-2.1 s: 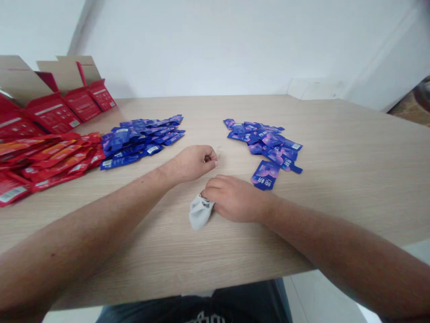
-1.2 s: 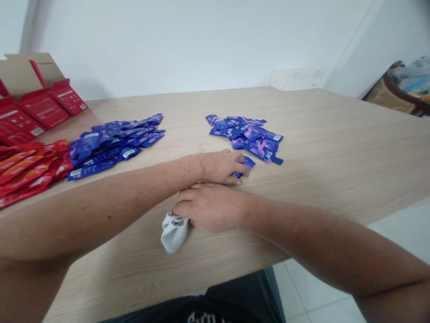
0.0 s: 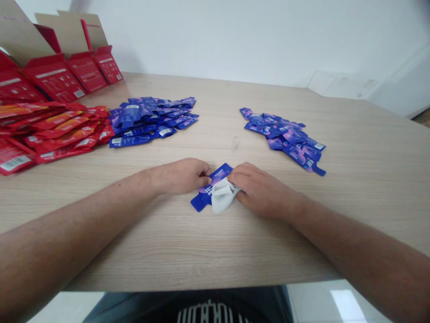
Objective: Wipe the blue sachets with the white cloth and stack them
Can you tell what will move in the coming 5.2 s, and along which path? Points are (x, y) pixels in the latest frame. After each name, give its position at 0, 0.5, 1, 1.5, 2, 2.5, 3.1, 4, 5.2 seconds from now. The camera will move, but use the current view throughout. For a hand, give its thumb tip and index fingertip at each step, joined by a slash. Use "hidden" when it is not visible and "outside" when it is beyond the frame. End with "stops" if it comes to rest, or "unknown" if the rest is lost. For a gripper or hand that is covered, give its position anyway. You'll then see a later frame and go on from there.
white cloth: (224, 195) (213, 214) (217, 232) (229, 192) (225, 197) (219, 227) (225, 197) (216, 223) (229, 180)
blue sachet: (212, 187) (222, 182) (221, 190) (220, 200) (219, 199) (220, 191) (219, 198) (220, 189) (223, 199)
left hand: (211, 182)/(207, 187) (216, 186)/(211, 194) (218, 190)/(214, 196) stops
right hand: (236, 192)/(228, 190) (225, 202)/(215, 203) (227, 210)/(217, 213) (238, 187)/(228, 189) (235, 190)/(228, 191) (230, 205)/(222, 209) (235, 192)/(227, 192) (227, 207)/(220, 207) (239, 181)/(231, 180)

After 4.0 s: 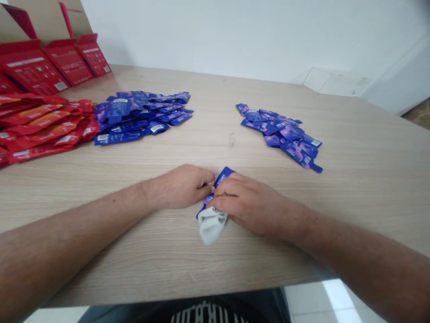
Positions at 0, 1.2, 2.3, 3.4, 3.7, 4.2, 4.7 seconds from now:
white cloth: (212, 225) (225, 179) (231, 167) (244, 148) (243, 151) (209, 207) (211, 226)
blue sachet: (216, 188) (219, 198) (222, 195) (223, 191) (220, 192) (207, 210) (219, 184)
left hand: (213, 189)/(208, 196) (212, 190)/(207, 197) (214, 189)/(207, 195) (212, 207)/(205, 185) (210, 187)/(204, 191) (208, 187)/(204, 194) (213, 187)/(209, 193)
right hand: (224, 208)/(216, 208) (236, 180)/(227, 179) (240, 169)/(235, 166) (247, 155)/(244, 151) (246, 157)/(242, 152) (221, 198)/(214, 197) (223, 206)/(214, 207)

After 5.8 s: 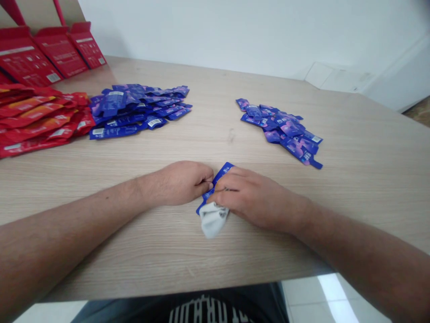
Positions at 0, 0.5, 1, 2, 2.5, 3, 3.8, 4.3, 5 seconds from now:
white cloth: (214, 220) (223, 182) (218, 188) (220, 183) (220, 187) (203, 219) (201, 239) (211, 232) (223, 175)
blue sachet: (216, 180) (217, 199) (214, 203) (216, 200) (215, 200) (220, 175) (219, 183) (217, 184) (217, 197)
right hand: (224, 202)/(215, 203) (234, 180)/(225, 179) (233, 182)/(225, 181) (234, 177)/(225, 176) (229, 188)/(222, 183) (217, 203)/(209, 202) (216, 215)/(207, 215) (221, 212)/(212, 214) (233, 177)/(228, 174)

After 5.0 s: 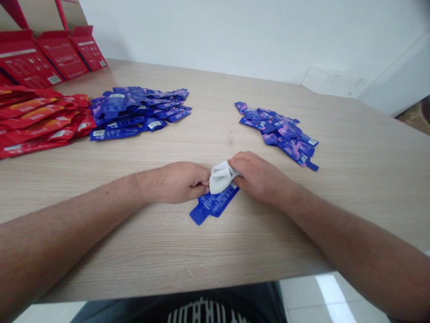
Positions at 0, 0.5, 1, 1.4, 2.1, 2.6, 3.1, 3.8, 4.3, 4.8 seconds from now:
white cloth: (222, 177) (218, 191) (224, 172) (216, 195) (207, 218) (201, 218) (200, 243) (205, 235) (224, 170) (215, 199)
blue sachet: (216, 198) (213, 205) (218, 196) (212, 200) (218, 179) (220, 177) (219, 184) (216, 185) (216, 196) (211, 206)
right hand: (232, 179)/(227, 175) (231, 183)/(224, 180) (233, 175)/(229, 172) (226, 193)/(221, 191) (215, 209)/(210, 207) (215, 209)/(209, 207) (213, 222)/(206, 222) (217, 212)/(210, 212) (233, 176)/(229, 172) (229, 188)/(222, 185)

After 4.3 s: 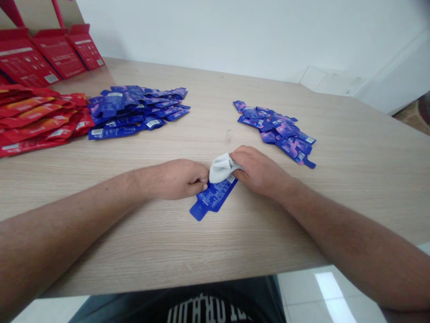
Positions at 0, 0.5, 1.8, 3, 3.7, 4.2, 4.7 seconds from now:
white cloth: (222, 168) (213, 196) (217, 176) (208, 222) (221, 167) (214, 204) (219, 179)
blue sachet: (214, 193) (209, 203) (214, 196) (214, 183) (216, 191) (212, 184) (213, 194)
right hand: (230, 174)/(227, 169) (227, 185)/(220, 182) (228, 178)/(223, 173) (216, 207)/(211, 206) (228, 174)/(224, 169) (227, 189)/(221, 187) (227, 185)/(223, 181)

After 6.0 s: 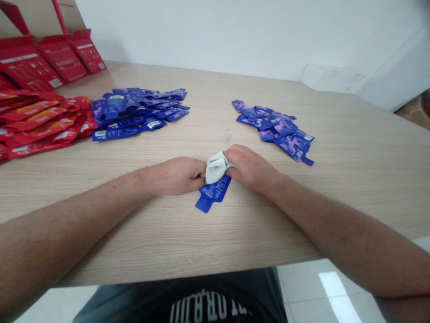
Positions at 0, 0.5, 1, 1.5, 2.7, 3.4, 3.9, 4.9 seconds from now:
white cloth: (217, 167) (228, 161) (224, 171) (219, 174) (214, 176) (219, 182) (230, 155) (226, 165)
blue sachet: (214, 188) (202, 162) (136, 89) hidden hidden hidden hidden hidden
blue sachet: hidden hidden hidden hidden (257, 100) (200, 187) (209, 187) (224, 188)
left hand: (206, 183)/(205, 185) (194, 159)/(187, 165) (125, 88)/(120, 93) unknown
right hand: (225, 173)/(219, 168) (234, 166)/(233, 164) (233, 171)/(231, 171) (230, 173)/(225, 170) (227, 175)/(220, 169) (230, 179)/(224, 179) (236, 161)/(234, 155) (234, 171)/(231, 167)

